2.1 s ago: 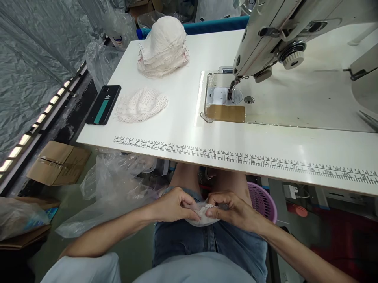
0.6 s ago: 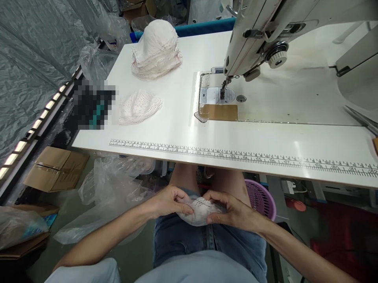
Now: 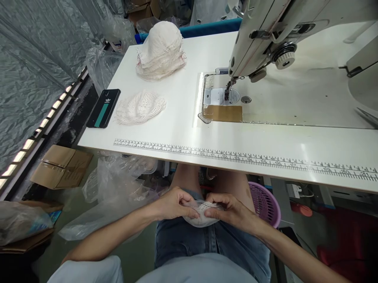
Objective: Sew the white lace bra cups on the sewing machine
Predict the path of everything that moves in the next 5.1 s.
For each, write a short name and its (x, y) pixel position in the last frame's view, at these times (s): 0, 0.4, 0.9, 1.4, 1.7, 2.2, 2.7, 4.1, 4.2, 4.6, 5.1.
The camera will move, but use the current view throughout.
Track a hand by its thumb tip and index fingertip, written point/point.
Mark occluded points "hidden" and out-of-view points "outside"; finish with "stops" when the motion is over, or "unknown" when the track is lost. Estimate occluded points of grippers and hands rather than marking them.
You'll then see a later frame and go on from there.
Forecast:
white lace cup piece: (201, 214) (203, 218) (201, 212) (199, 211) (195, 210) (230, 191) (238, 217) (218, 216) (218, 216) (217, 216) (226, 216)
sheer white lace cup piece: (200, 213) (202, 217) (199, 211) (195, 209) (190, 205) (146, 124) (149, 122) stops
left hand: (201, 217)/(199, 216) (201, 223)/(201, 221) (197, 215)/(197, 216) (197, 213)/(198, 215) (197, 207)/(199, 195) (159, 99)/(155, 87) (241, 210)/(227, 203) (231, 211)/(216, 212) (230, 210)/(216, 211) (233, 212)/(219, 214) (234, 213)/(223, 217)
right hand: (204, 213)/(208, 215) (207, 218)/(211, 222) (208, 215)/(213, 205) (201, 219)/(206, 205) (204, 208)/(211, 209) (237, 181)/(236, 182) (254, 205)/(245, 194) (239, 198)/(239, 206) (236, 199)/(235, 204) (236, 201)/(233, 209) (253, 210)/(243, 207)

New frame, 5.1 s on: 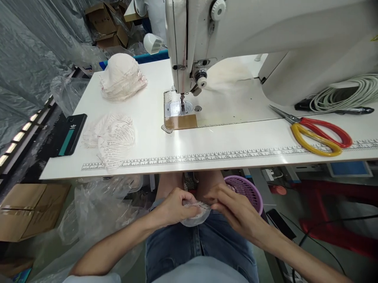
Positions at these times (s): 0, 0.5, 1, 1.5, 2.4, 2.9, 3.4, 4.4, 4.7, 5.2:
white lace cup piece: (196, 214) (193, 216) (204, 226) (199, 221) (197, 218) (196, 217) (196, 220) (200, 217) (196, 214) (196, 212)
left hand: (203, 209)/(196, 216) (196, 209)/(190, 216) (211, 218)/(204, 221) (206, 215)/(201, 221) (198, 212)/(194, 220) (202, 212)/(195, 218) (202, 208)/(195, 213) (210, 212)/(203, 218) (207, 209)/(202, 213) (205, 203)/(199, 209)
right hand: (215, 202)/(208, 201) (209, 204)/(207, 208) (226, 211)/(221, 218) (211, 215)/(209, 214) (206, 214)/(200, 202) (207, 199)/(209, 207) (248, 204)/(232, 199) (239, 201)/(230, 197) (206, 212)/(205, 202) (207, 208)/(208, 213)

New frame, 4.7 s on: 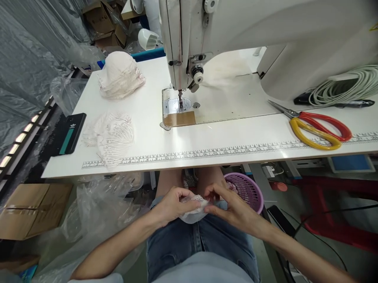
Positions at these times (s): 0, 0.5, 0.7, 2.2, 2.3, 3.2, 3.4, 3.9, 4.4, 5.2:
white lace cup piece: (194, 209) (194, 207) (195, 208) (196, 211) (198, 212) (196, 210) (194, 211) (193, 212) (191, 214) (157, 161)
left hand: (205, 204)/(201, 208) (202, 198)/(197, 204) (201, 199)/(195, 205) (205, 212)/(197, 217) (203, 209)/(196, 216) (197, 214)/(194, 212) (195, 216)/(194, 214) (184, 218)/(185, 219) (180, 229)/(189, 217) (173, 141)/(164, 144)
right hand: (204, 206)/(204, 198) (205, 203)/(206, 207) (207, 201)/(207, 205) (203, 206)/(202, 211) (200, 207)/(207, 212) (197, 203)/(206, 211) (196, 206)/(203, 214) (198, 208)/(202, 213) (194, 209)/(199, 215) (173, 137)/(189, 146)

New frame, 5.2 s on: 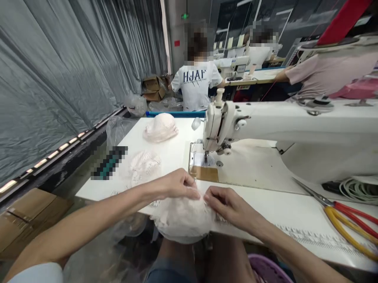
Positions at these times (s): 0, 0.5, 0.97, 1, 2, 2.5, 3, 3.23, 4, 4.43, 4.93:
white lace cup piece: (183, 216) (195, 188) (194, 188) (194, 187) (196, 176) (195, 173) (199, 174) (199, 173) (199, 169) (202, 172) (194, 190)
left hand: (202, 201)/(192, 200) (203, 173)/(197, 169) (203, 173)/(198, 170) (203, 173)/(198, 169) (198, 163)/(207, 163) (199, 161)/(207, 159) (201, 165)/(206, 165) (205, 167)/(205, 169) (203, 165)/(202, 167) (209, 182)/(207, 178) (207, 174)/(202, 175)
right hand: (202, 196)/(215, 209) (221, 175)/(209, 174) (219, 178)/(207, 177) (219, 179)/(207, 177) (221, 175)/(207, 172) (219, 174)/(209, 169) (220, 172)/(209, 169) (219, 174)/(209, 171) (218, 172)/(209, 169) (215, 170)/(211, 168) (209, 181)/(211, 179)

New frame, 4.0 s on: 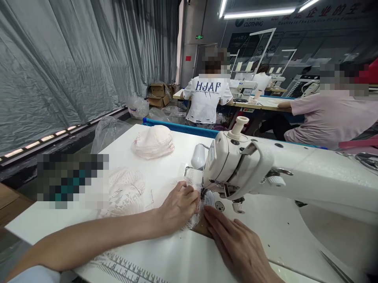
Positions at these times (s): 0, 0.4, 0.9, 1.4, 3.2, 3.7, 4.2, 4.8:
white lace cup piece: (192, 211) (195, 218) (179, 256) hidden (115, 195) stops
sheer white lace cup piece: (122, 198) (122, 198) (122, 198) (122, 198) (127, 211) (117, 276) outside outside
left hand: (198, 204)/(196, 206) (203, 237)/(200, 228) (201, 231)/(195, 228) unknown
right hand: (217, 224)/(205, 213) (214, 219)/(207, 212) (203, 241)/(207, 235) outside unknown

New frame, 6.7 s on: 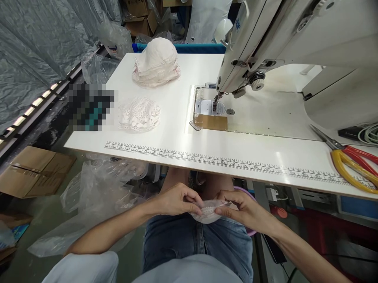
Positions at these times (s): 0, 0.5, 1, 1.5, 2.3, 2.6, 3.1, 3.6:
sheer white lace cup piece: (209, 211) (208, 211) (207, 210) (206, 211) (202, 218) (198, 219) (203, 217) (198, 218)
left hand: (204, 215)/(206, 212) (200, 219)/(203, 215) (192, 217)/(198, 214) (192, 213)/(197, 213) (195, 224)/(198, 222) (191, 223)/(196, 222) (202, 227)/(200, 223) (193, 223)/(192, 221)
right hand: (215, 210)/(222, 215) (216, 208)/(216, 212) (221, 204)/(226, 210) (219, 204)/(224, 210) (218, 217)/(220, 220) (211, 223)/(207, 221) (204, 220)/(205, 221) (207, 223)/(204, 219)

